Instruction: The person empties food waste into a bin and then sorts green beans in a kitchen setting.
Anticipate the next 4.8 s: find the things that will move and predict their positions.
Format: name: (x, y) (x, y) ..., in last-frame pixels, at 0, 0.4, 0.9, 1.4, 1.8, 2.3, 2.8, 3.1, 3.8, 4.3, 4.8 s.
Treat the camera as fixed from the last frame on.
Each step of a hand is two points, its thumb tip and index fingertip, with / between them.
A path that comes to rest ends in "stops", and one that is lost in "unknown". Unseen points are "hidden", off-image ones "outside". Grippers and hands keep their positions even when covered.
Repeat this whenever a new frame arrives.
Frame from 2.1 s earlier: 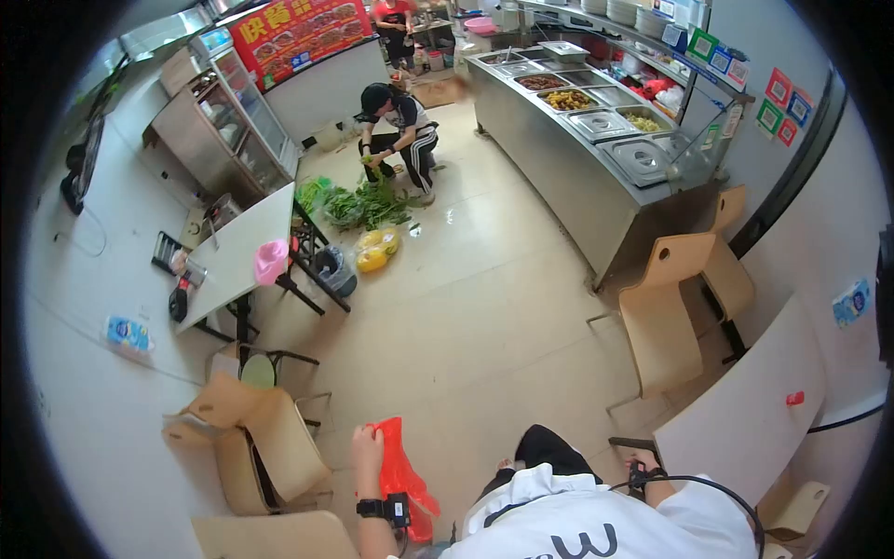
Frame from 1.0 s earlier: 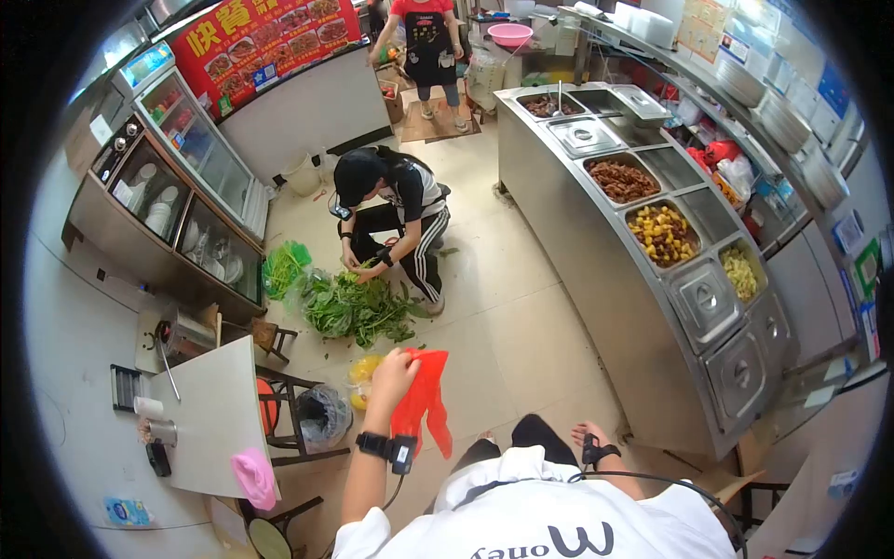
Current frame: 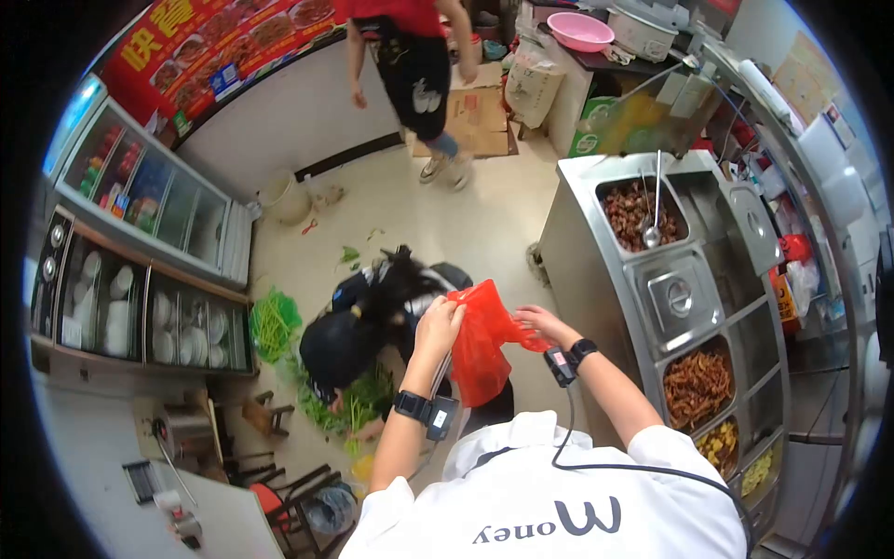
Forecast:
red plastic bag: (482, 340) (461, 191) (453, 101) (475, 48) (466, 17) outside outside outside outside outside hidden
left hand: (463, 307)/(456, 313) (459, 159)/(453, 167) (434, 71)/(432, 76) (427, 52)/(426, 56) (441, 23)/(437, 24) outside outside outside outside outside outside
right hand: (519, 313)/(517, 312) (453, 198)/(461, 175) (463, 85)/(462, 87) (483, 39)/(483, 40) (469, 14)/(466, 15) outside outside outside outside outside (399, 4)/(398, 7)

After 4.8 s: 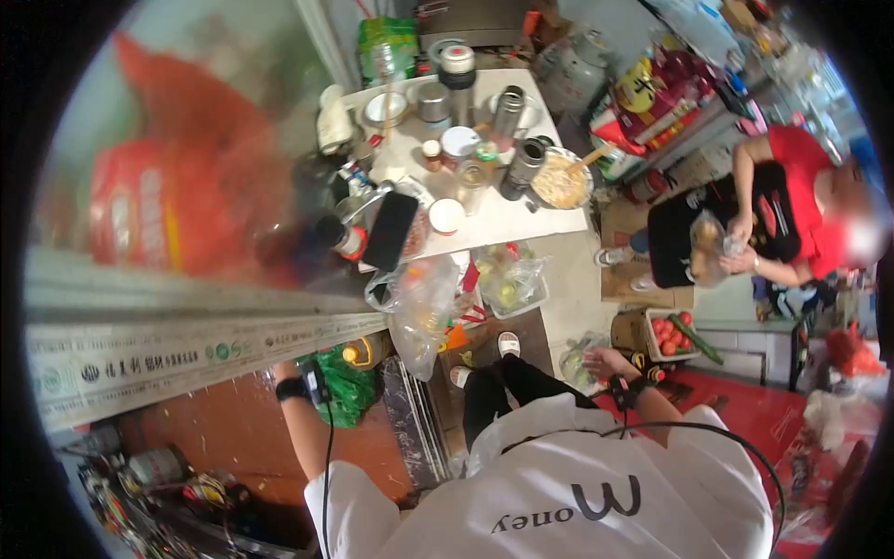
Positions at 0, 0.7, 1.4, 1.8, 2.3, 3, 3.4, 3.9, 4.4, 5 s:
left hand: (272, 301)/(259, 299) (486, 382)/(477, 381) (697, 331)/(692, 329) (746, 278)/(741, 277) (762, 233)/(757, 233) (786, 228)/(781, 228) (802, 261)/(798, 262) (813, 315)/(810, 314) (813, 359)/(812, 358) (814, 379)/(812, 378)
right hand: (591, 348)/(582, 353) (607, 363)/(599, 366) (686, 368)/(680, 365) (707, 337)/(699, 334) (759, 300)/(754, 297) (780, 296)/(778, 295) (785, 328)/(783, 329) (801, 373)/(800, 372) (802, 385)/(800, 386) (804, 411)/(802, 410)

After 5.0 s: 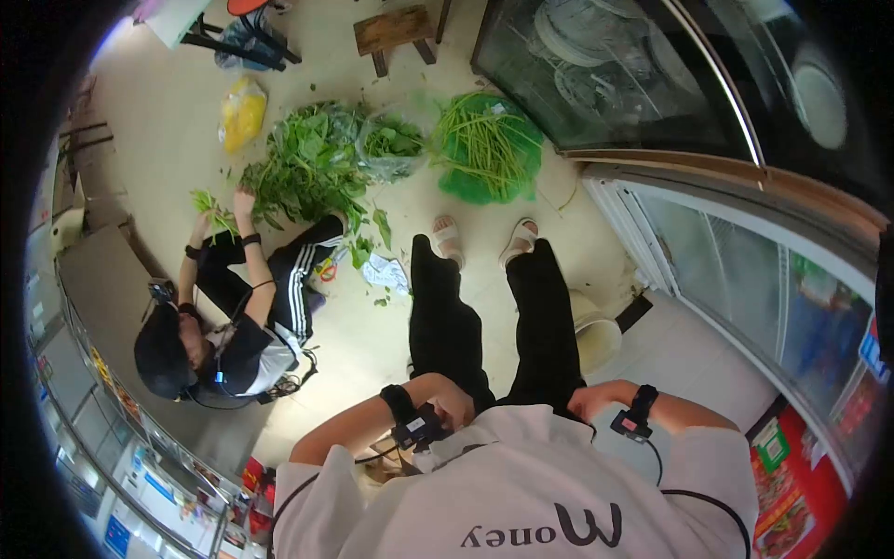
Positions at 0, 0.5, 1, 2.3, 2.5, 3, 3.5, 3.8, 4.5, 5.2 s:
single green bean stalk: hidden hidden hidden (521, 141) (535, 124) hidden hidden hidden hidden hidden
left hand: (457, 432)/(458, 432) (512, 257)/(507, 260) (494, 164)/(489, 162) (483, 126)/(487, 127) (478, 121)/(481, 121) (478, 121)/(477, 121) (472, 124)/(473, 124) (480, 125)/(479, 126) (477, 133)/(474, 133) (460, 126)/(458, 125)
right hand: (579, 426)/(575, 418) (518, 235)/(511, 225) (510, 126)/(510, 114) (523, 148)/(527, 140) (527, 141)/(531, 135) (498, 128)/(504, 122) (506, 145)/(509, 143) (519, 168)/(522, 167) (563, 197)/(568, 201) (497, 145)/(504, 137)

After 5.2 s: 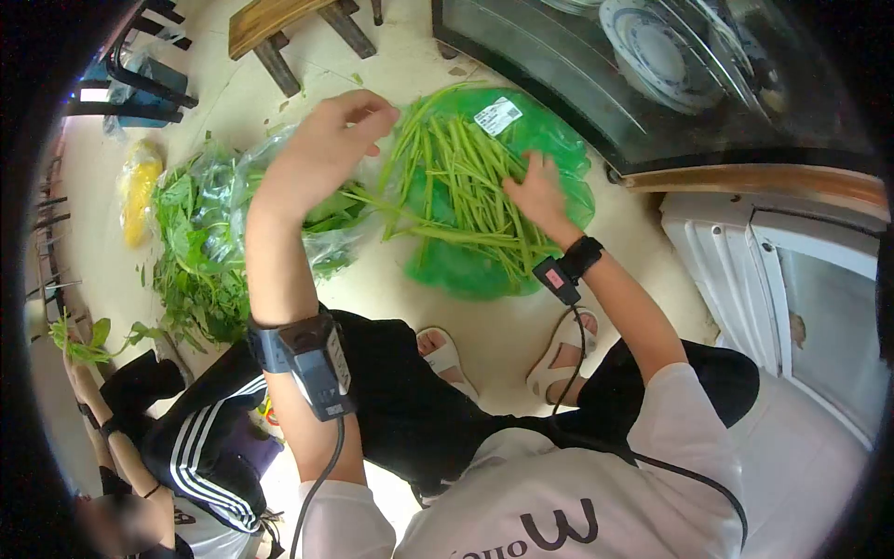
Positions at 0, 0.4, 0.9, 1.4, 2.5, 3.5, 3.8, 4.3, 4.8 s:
pile of green bean stalks: (471, 182) (471, 182) (471, 182) (482, 191) (487, 184) (486, 187) (488, 188) (487, 186) (494, 182)
left hand: (395, 114)/(393, 117) (368, 119)/(360, 119) (389, 134)/(379, 134) (440, 222)/(430, 223) (505, 204)/(496, 179) (404, 228)/(382, 214) (405, 227)/(389, 219) (487, 208)/(479, 201) (411, 179)/(399, 169)
right hand: (513, 176)/(525, 155) (399, 174)/(389, 157) (435, 172)/(419, 167) (518, 189)/(495, 170) (501, 182)/(507, 162) (499, 218)/(488, 193) (491, 229)/(491, 200) (495, 201)/(492, 192) (491, 238)/(495, 214)

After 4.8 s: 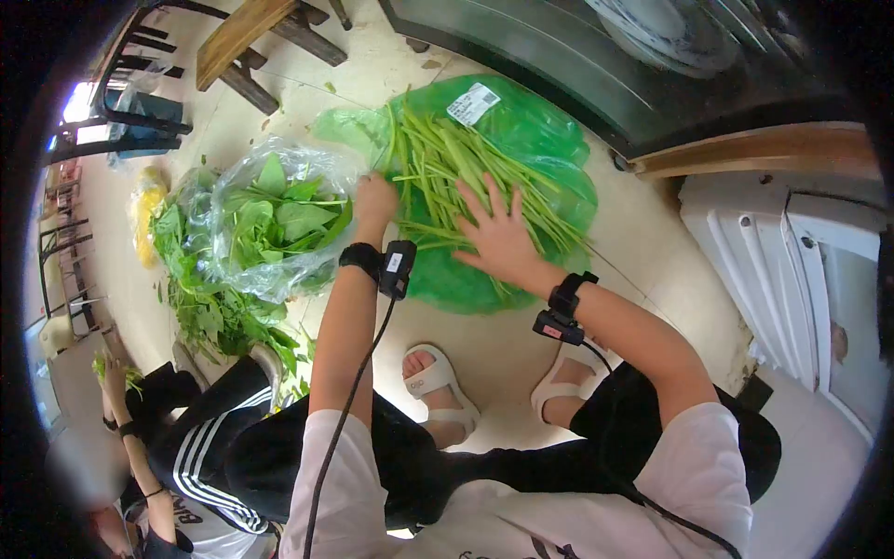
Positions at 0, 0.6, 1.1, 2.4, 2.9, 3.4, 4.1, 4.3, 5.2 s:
pile of green bean stalks: (468, 182) (469, 180) (465, 180) (460, 163) (461, 170) (462, 176) (475, 176) stops
left hand: (387, 186)/(375, 177) (385, 163)/(373, 175) (444, 238)/(430, 233) (364, 128)/(352, 115) (370, 105)/(362, 99) (359, 143)/(359, 139) (447, 206)/(440, 180) (435, 203)/(436, 188) (397, 160)/(386, 141)
right hand: (464, 247)/(466, 218) (478, 219)/(468, 199) (463, 221)/(465, 200) (447, 224)/(468, 149) unknown

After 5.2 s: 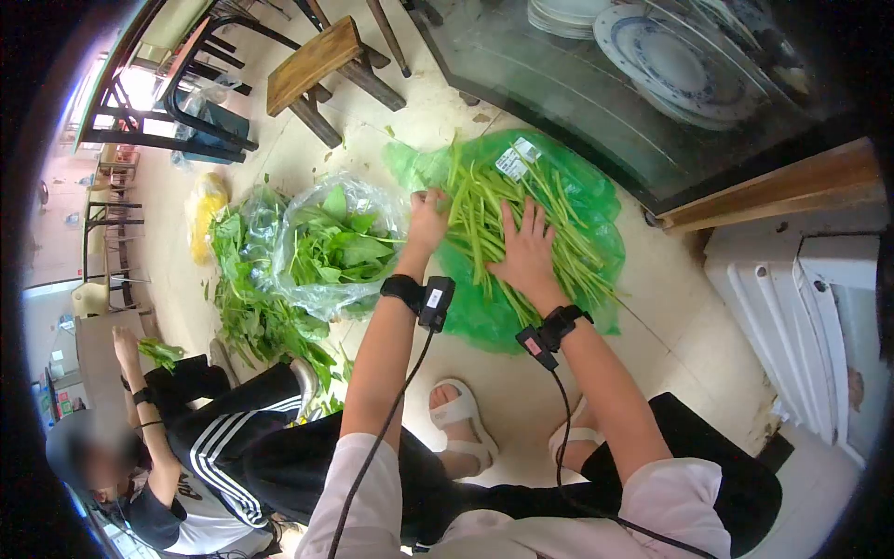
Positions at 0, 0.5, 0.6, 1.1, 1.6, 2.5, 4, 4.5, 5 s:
green plastic bag: (520, 238) (520, 238) (520, 238) (520, 238) (520, 238) (504, 248) (479, 253) (486, 252) (494, 244)
pile of green bean stalks: (517, 228) (512, 232) (513, 233) (503, 236) (510, 235) (508, 239) (499, 261) (497, 259) (502, 253)
left hand: (446, 207)/(437, 188) (454, 211)/(448, 201) (460, 202)/(455, 196) (496, 266)/(485, 250) (489, 299)/(476, 275) (410, 250)/(417, 253) (335, 251)/(332, 260) (350, 258)/(335, 230) (528, 247)/(543, 217)
right hand: (492, 264)/(510, 200) (504, 265)/(508, 202) (504, 264)/(505, 203) (506, 257)/(515, 198) (491, 265)/(512, 199) (491, 269)/(512, 208) (538, 227)/(546, 215) (529, 218)/(532, 207) (540, 236)/(542, 216)

